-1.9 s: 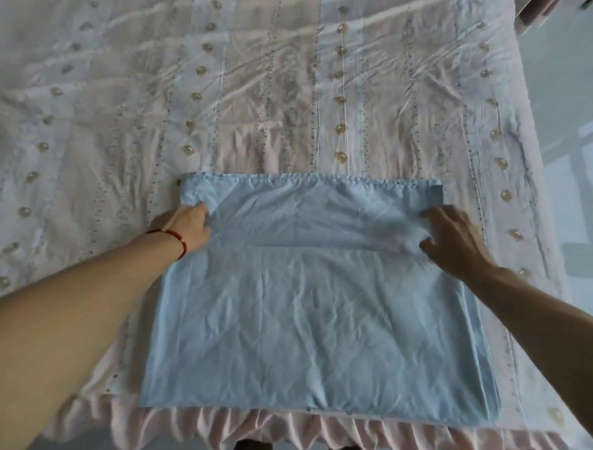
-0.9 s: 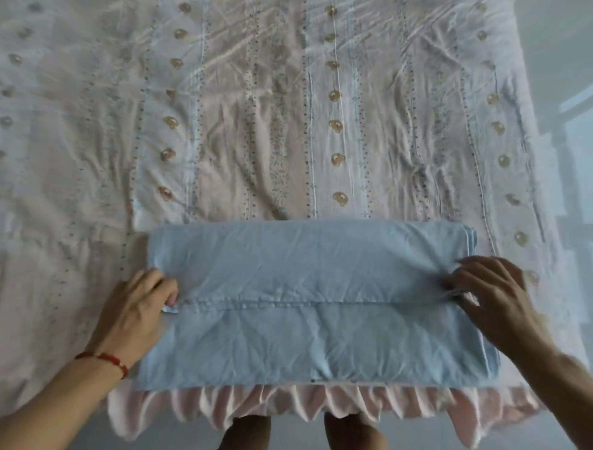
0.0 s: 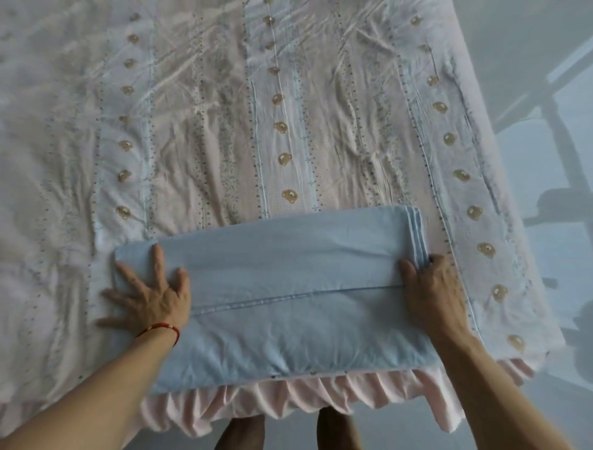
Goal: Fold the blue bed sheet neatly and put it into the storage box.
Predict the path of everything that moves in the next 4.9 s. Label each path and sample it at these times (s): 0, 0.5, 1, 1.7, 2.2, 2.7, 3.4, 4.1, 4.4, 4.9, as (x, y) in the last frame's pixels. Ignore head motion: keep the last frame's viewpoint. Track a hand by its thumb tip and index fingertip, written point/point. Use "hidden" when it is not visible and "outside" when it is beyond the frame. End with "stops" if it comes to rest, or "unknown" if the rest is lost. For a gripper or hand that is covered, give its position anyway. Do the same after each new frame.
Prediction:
light blue bed sheet: (283, 299) (291, 300) (172, 309) (201, 299) (198, 298) outside outside outside outside outside
left hand: (180, 271)/(155, 251) (285, 272)/(276, 237) (82, 301)/(112, 299) (144, 292)/(133, 296) (137, 297)/(116, 302) outside outside outside outside outside
right hand: (405, 262)/(426, 266) (408, 251)/(407, 273) (91, 302)/(105, 293) (216, 270)/(236, 232) (211, 272)/(231, 233) outside outside outside outside outside

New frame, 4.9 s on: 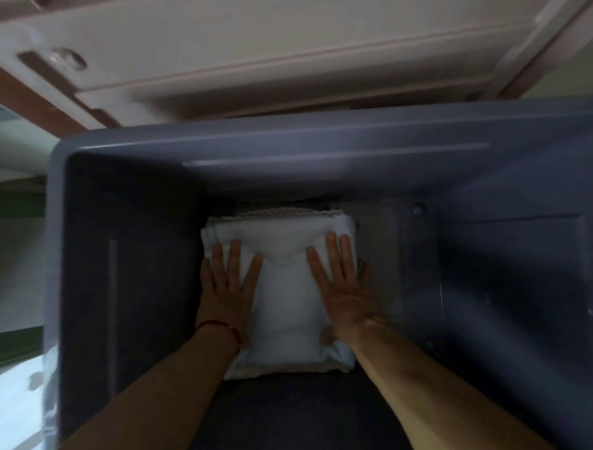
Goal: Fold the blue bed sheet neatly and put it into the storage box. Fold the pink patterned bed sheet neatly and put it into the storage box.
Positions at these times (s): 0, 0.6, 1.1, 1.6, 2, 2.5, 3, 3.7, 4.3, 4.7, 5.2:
light blue bed sheet: (281, 292) (284, 277) stops

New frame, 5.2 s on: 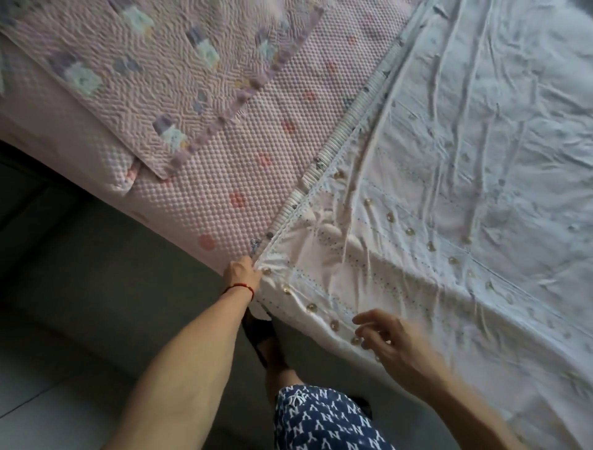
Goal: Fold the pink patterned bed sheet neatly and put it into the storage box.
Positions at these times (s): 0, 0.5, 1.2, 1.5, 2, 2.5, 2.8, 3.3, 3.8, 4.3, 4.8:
pink patterned bed sheet: (468, 199) (556, 224) outside outside outside (407, 155) stops
left hand: (259, 269)/(251, 271) (269, 283)/(265, 288) (529, 441)/(520, 413) outside/(541, 407) outside outside outside outside outside outside outside
right hand: (357, 325)/(353, 325) (428, 382)/(417, 379) outside outside outside outside outside outside outside outside outside

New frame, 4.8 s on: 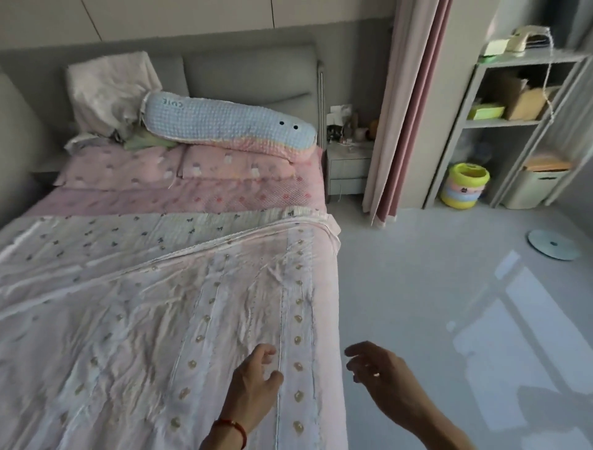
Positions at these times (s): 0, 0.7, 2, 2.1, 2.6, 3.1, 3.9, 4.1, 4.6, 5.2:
pink patterned bed sheet: (158, 339) (158, 339) (245, 229) (246, 223) (218, 279) (209, 307) (184, 373) (199, 381) (212, 387) (222, 395)
left hand: (277, 371)/(279, 354) (305, 231)/(302, 227) (302, 221)/(306, 223) (297, 221)/(300, 225) (300, 265)/(303, 275) (294, 333)/(296, 346) (266, 432)/outside outside (246, 445)/outside (233, 444)/outside
right hand: (359, 369)/(345, 362) (343, 231)/(334, 231) (320, 212)/(319, 216) (322, 211)/(324, 219) (356, 272)/(346, 269) (370, 335)/(360, 333) (371, 445)/(366, 434) outside outside outside

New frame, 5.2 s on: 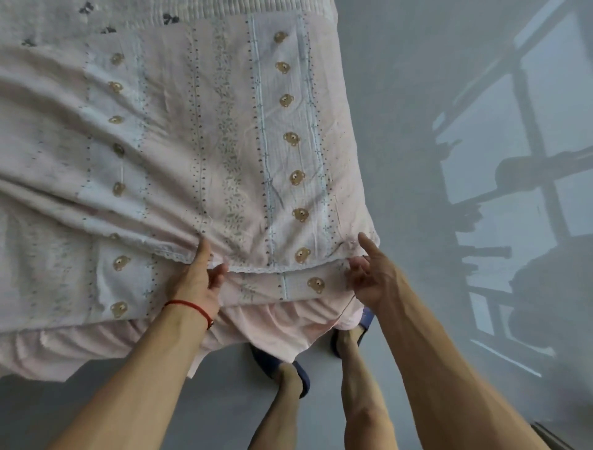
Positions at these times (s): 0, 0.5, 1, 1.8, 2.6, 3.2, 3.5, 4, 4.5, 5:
pink patterned bed sheet: (167, 176) (166, 180) (174, 185) (65, 206) (57, 201) (15, 196) (17, 184) (33, 185) (33, 200) (38, 209)
left hand: (208, 235)/(213, 253) (218, 261)/(223, 267) (228, 287)/(226, 286) (103, 280)/(59, 243) (98, 284)/(54, 244) (11, 154)/(12, 152) (12, 163)/(13, 171) outside/(21, 181) outside outside
right hand: (354, 237)/(355, 251) (372, 241)/(372, 248) (370, 270)/(379, 279) (192, 250)/(180, 213) (184, 240)/(186, 215) (84, 179)/(85, 176) (43, 199)/(39, 210) (50, 186)/(65, 206) (146, 276)/(151, 286) (157, 294)/(170, 306)

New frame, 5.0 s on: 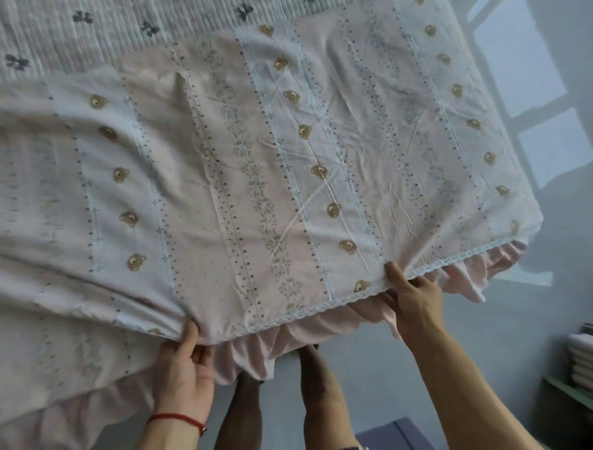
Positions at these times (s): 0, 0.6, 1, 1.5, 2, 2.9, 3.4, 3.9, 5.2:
pink patterned bed sheet: (232, 204) (173, 209) (73, 246) (17, 267) (29, 263) outside outside outside outside
left hand: (193, 320)/(191, 311) (202, 333)/(199, 339) (5, 326)/outside (22, 314)/outside (20, 315)/outside outside outside outside outside
right hand: (386, 262)/(388, 274) (172, 288)/(173, 266) (144, 275)/(134, 242) (166, 275)/(153, 254) (170, 276)/(148, 244) outside outside outside (130, 360)/(134, 369)

